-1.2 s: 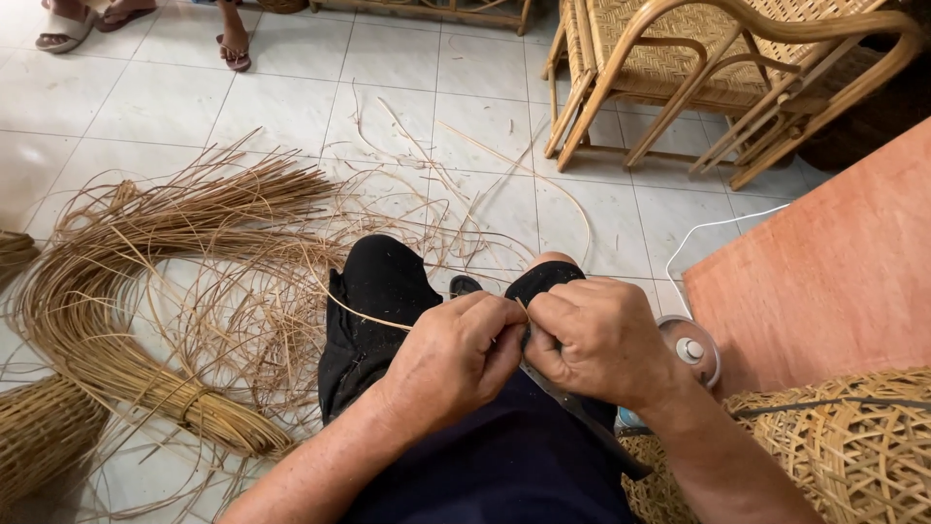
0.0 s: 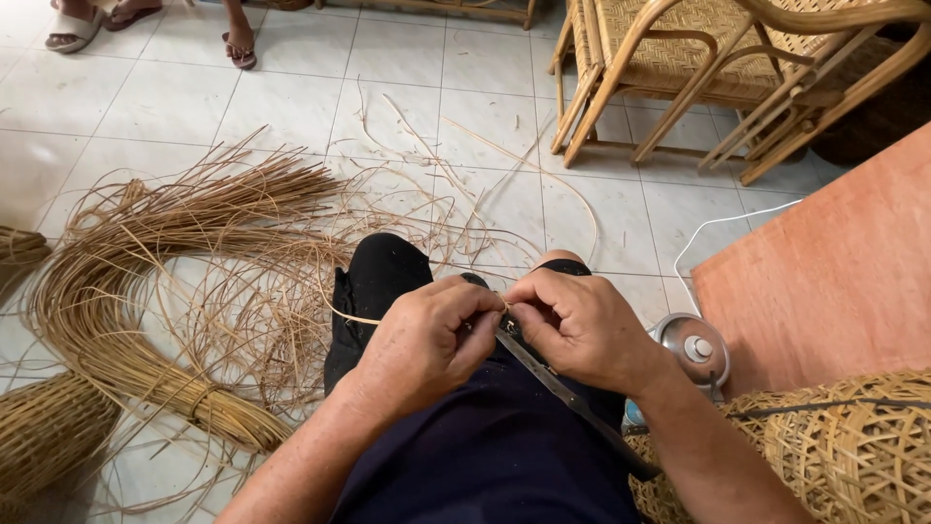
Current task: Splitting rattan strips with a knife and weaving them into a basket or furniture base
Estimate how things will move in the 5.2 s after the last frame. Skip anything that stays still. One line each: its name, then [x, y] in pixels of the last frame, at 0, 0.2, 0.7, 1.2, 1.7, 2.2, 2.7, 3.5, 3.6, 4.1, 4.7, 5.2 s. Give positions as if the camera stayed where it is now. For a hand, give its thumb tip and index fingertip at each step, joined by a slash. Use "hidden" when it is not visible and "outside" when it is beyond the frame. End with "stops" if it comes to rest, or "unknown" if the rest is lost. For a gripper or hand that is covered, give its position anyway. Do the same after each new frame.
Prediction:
thin pale rattan strip: [367, 320] [374, 324] [438, 296] [510, 299] [516, 291] [418, 251] [446, 268] [511, 302] [510, 303] [519, 282] [527, 290] [535, 248]
left hand: [497, 321]/[499, 316] [502, 324]/[502, 319] [423, 311]/[427, 303] [506, 313]/[507, 288] [516, 300]/[522, 286] [525, 313]/[501, 300] [506, 320]/[495, 332] [480, 288]/[468, 283] [486, 283]/[469, 283] [555, 300]/[532, 294] [493, 274]/[483, 295] [553, 251]/[519, 264]
right hand: [516, 308]/[510, 308] [512, 301]/[516, 313] [555, 218]/[554, 221] [523, 299]/[522, 329] [539, 291]/[520, 310] [523, 308]/[505, 333] [516, 318]/[498, 343] [556, 310]/[539, 323] [539, 321]/[527, 298] [539, 298]/[561, 315] [559, 301]/[587, 316] [562, 283]/[568, 278]

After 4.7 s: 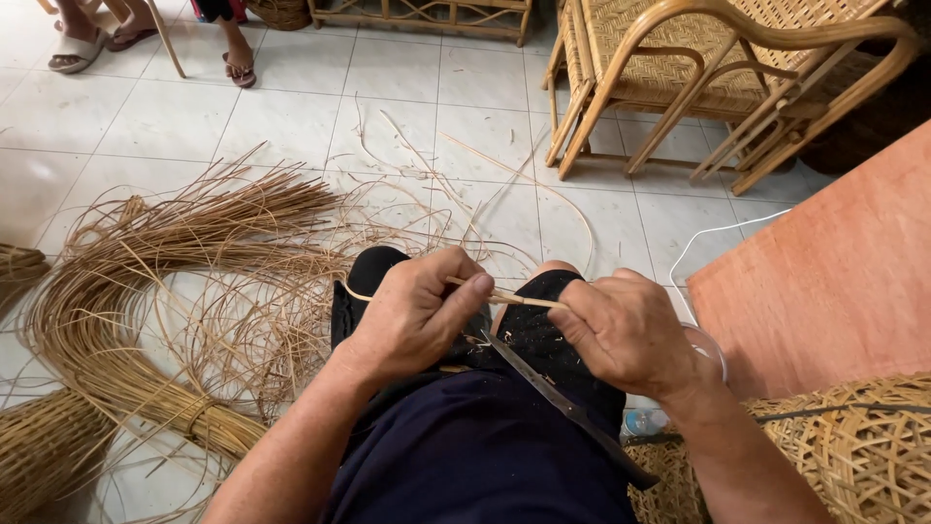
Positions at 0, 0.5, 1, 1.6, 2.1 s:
thin pale rattan strip: [516, 300] [523, 258] [545, 280] [514, 291] [543, 230]
left hand: [482, 285]/[473, 305] [539, 261]/[508, 275] [521, 255]/[514, 294] [489, 256]/[475, 272] [389, 267]/[385, 272]
right hand: [548, 311]/[576, 325] [550, 292]/[556, 287] [572, 288]/[580, 295] [546, 307]/[547, 297] [761, 225]/[747, 224]

